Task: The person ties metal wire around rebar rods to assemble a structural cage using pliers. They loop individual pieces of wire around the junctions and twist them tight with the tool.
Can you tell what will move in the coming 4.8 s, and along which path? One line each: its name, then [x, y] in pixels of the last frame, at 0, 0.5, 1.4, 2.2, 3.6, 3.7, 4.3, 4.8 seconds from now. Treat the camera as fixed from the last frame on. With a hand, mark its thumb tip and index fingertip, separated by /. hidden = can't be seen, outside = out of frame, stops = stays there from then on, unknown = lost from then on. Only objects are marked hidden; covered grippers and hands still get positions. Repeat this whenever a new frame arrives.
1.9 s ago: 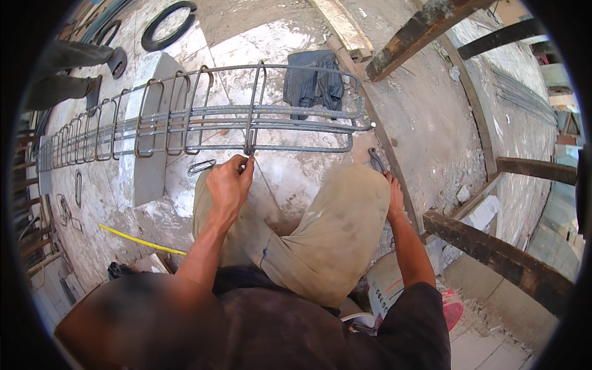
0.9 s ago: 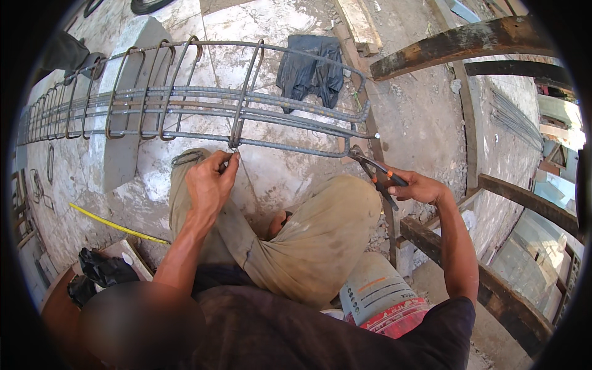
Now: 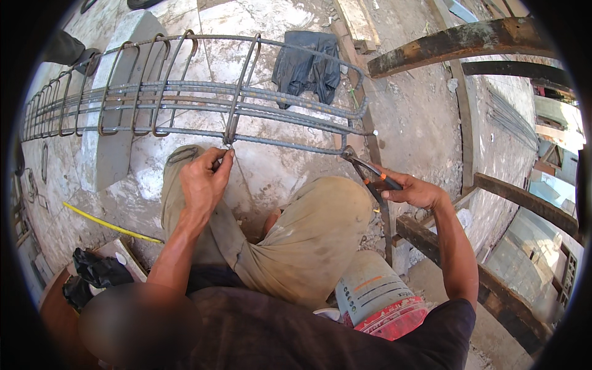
pliers with black and orange handles: [367, 170] [367, 174] [371, 175] [351, 171] [354, 164] [356, 164] [350, 161] [355, 157]
small coil of tie wire: [183, 154] [183, 154] [186, 156] [187, 157] [188, 157] [188, 159] [192, 158] [188, 173]
right hand: [383, 198]/[371, 165] [390, 199]/[376, 165] [394, 201]/[376, 167] [358, 210]/[352, 177] [345, 177]/[344, 185] [344, 173]/[347, 186] [343, 169]/[349, 179] [345, 166]/[349, 175]

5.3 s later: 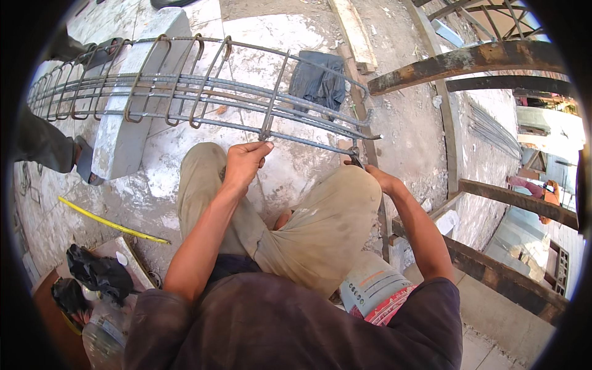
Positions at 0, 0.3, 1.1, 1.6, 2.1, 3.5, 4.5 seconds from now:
pliers with black and orange handles: [356, 160] [352, 162] [487, 224] [302, 206] [296, 180] [291, 173] [278, 175]
small coil of tie wire: [224, 173] [222, 166] [207, 148] [209, 149] [209, 161] [246, 187] hidden
left hand: [270, 144]/[272, 148] [269, 144]/[263, 142] [268, 143]/[264, 144] [273, 142]/[269, 141] [274, 151]/[270, 144] [297, 142]/[296, 155] [274, 101]/[277, 114]
right hand: [351, 182]/[350, 172] [348, 181]/[343, 170] [507, 227]/[511, 199] [293, 226]/[294, 205] [299, 197]/[292, 156] [295, 207]/[310, 194] [272, 218]/[276, 205]

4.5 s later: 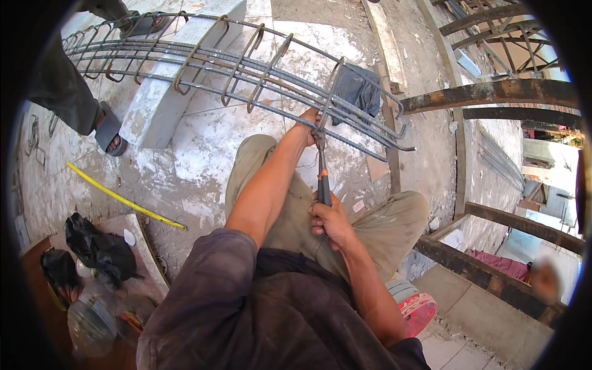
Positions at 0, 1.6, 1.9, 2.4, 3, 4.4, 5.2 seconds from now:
pliers with black and orange handles: [323, 170] [331, 172] [336, 171] [344, 171] [338, 173] hidden hidden
long rebar cage: [264, 76] [264, 76] [264, 76] [264, 76] [264, 76] [241, 78] [247, 79]
left hand: [316, 104]/[319, 116] [342, 147]/[353, 161] [348, 143]/[334, 158] [349, 140]/[346, 155] [344, 147]/[348, 165] [336, 63]/[326, 51] [341, 66]/[337, 56]
right hand: [313, 210]/[316, 199] [329, 199]/[330, 206] [324, 203]/[326, 206] [339, 197]/[350, 199] [338, 191]/[332, 208] [432, 156]/[432, 152] [397, 101]/[394, 110]

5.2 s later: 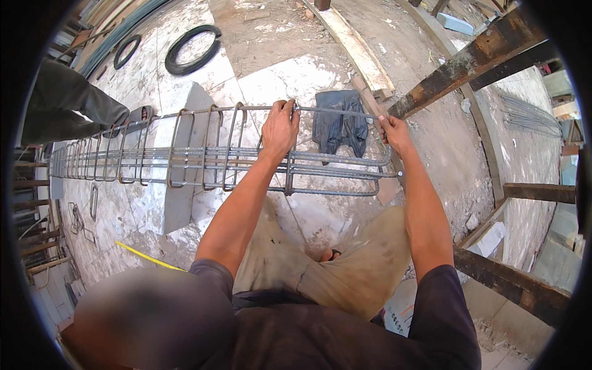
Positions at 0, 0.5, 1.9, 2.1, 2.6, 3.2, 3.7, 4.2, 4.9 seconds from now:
pliers with black and orange handles: hidden hidden hidden hidden hidden hidden [420, 228] [410, 151] [396, 142]
small coil of tie wire: hidden hidden hidden hidden [274, 143] [264, 146] [265, 145] [260, 147] [256, 148]
long rebar cage: [227, 155] [226, 156] [190, 152] [190, 152] [238, 152] [230, 155] [230, 156] [229, 156] [235, 156]
left hand: [297, 112]/[292, 102] [297, 116]/[293, 104] [306, 119]/[299, 107] [303, 119]/[297, 113] [311, 115]/[304, 107] [300, 116]/[293, 108] [301, 116]/[294, 109] [298, 117]/[290, 109] [294, 117]/[286, 109]
right hand: [378, 115]/[380, 126] [380, 114]/[383, 125] [388, 113]/[391, 125] [383, 120]/[383, 129] [410, 201]/[416, 197] [366, 241]/[367, 239] [412, 234]/[406, 228] [415, 161]/[409, 139] [406, 149]/[396, 133]

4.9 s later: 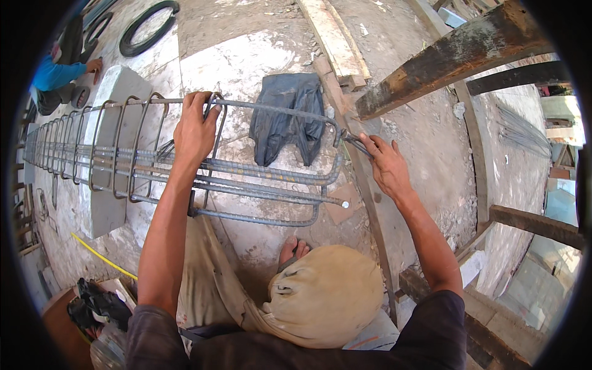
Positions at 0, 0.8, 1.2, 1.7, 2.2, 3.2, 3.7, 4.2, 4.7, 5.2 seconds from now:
pliers with black and orange handles: [361, 146] [357, 149] [361, 154] [355, 154] [368, 163] [358, 151] [363, 161] [369, 158] [355, 154] [352, 163]
right hand: [375, 156]/[361, 134] [366, 160]/[359, 135] [367, 165]/[353, 144] [366, 165]/[366, 154] [373, 180]/[371, 161] [371, 175]/[359, 148] [367, 177]/[362, 157] [372, 182]/[366, 155] [361, 184]/[346, 155] [367, 174]/[365, 159]

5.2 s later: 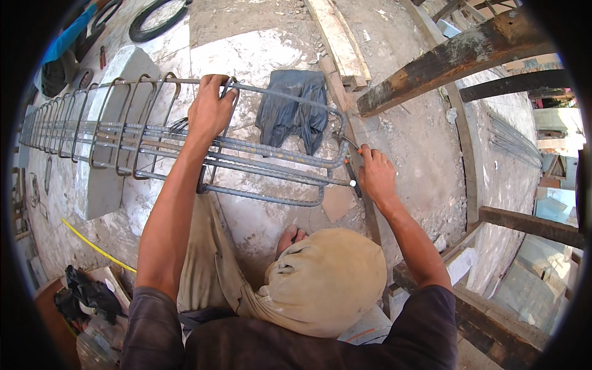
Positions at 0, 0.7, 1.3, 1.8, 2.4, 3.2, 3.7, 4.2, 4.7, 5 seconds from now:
pliers with black and orange handles: [352, 157] [378, 159] [380, 168] [373, 153] [381, 141] [380, 142] [389, 133] [395, 137] [389, 140] [390, 141]
small coil of tie wire: [179, 125] [336, 241] [319, 227] stops
left hand: [234, 90]/[226, 81] [339, 239]/[342, 225] [379, 195]/[371, 183] [392, 167]/[382, 165] [402, 142]/[389, 146] [275, 145]/[266, 114] [245, 144]/[210, 110] [246, 147]/[209, 112] [342, 158]/[327, 118] [354, 174]/[327, 170]
right hand: [365, 168]/[364, 154] [403, 182]/[403, 171] [405, 190]/[404, 178] [391, 150]/[385, 147] [391, 135]/[384, 136] [391, 151]/[405, 151] [405, 150]/[419, 151] [422, 156]/[429, 154] [417, 159]/[421, 157] [420, 162]/[424, 159]

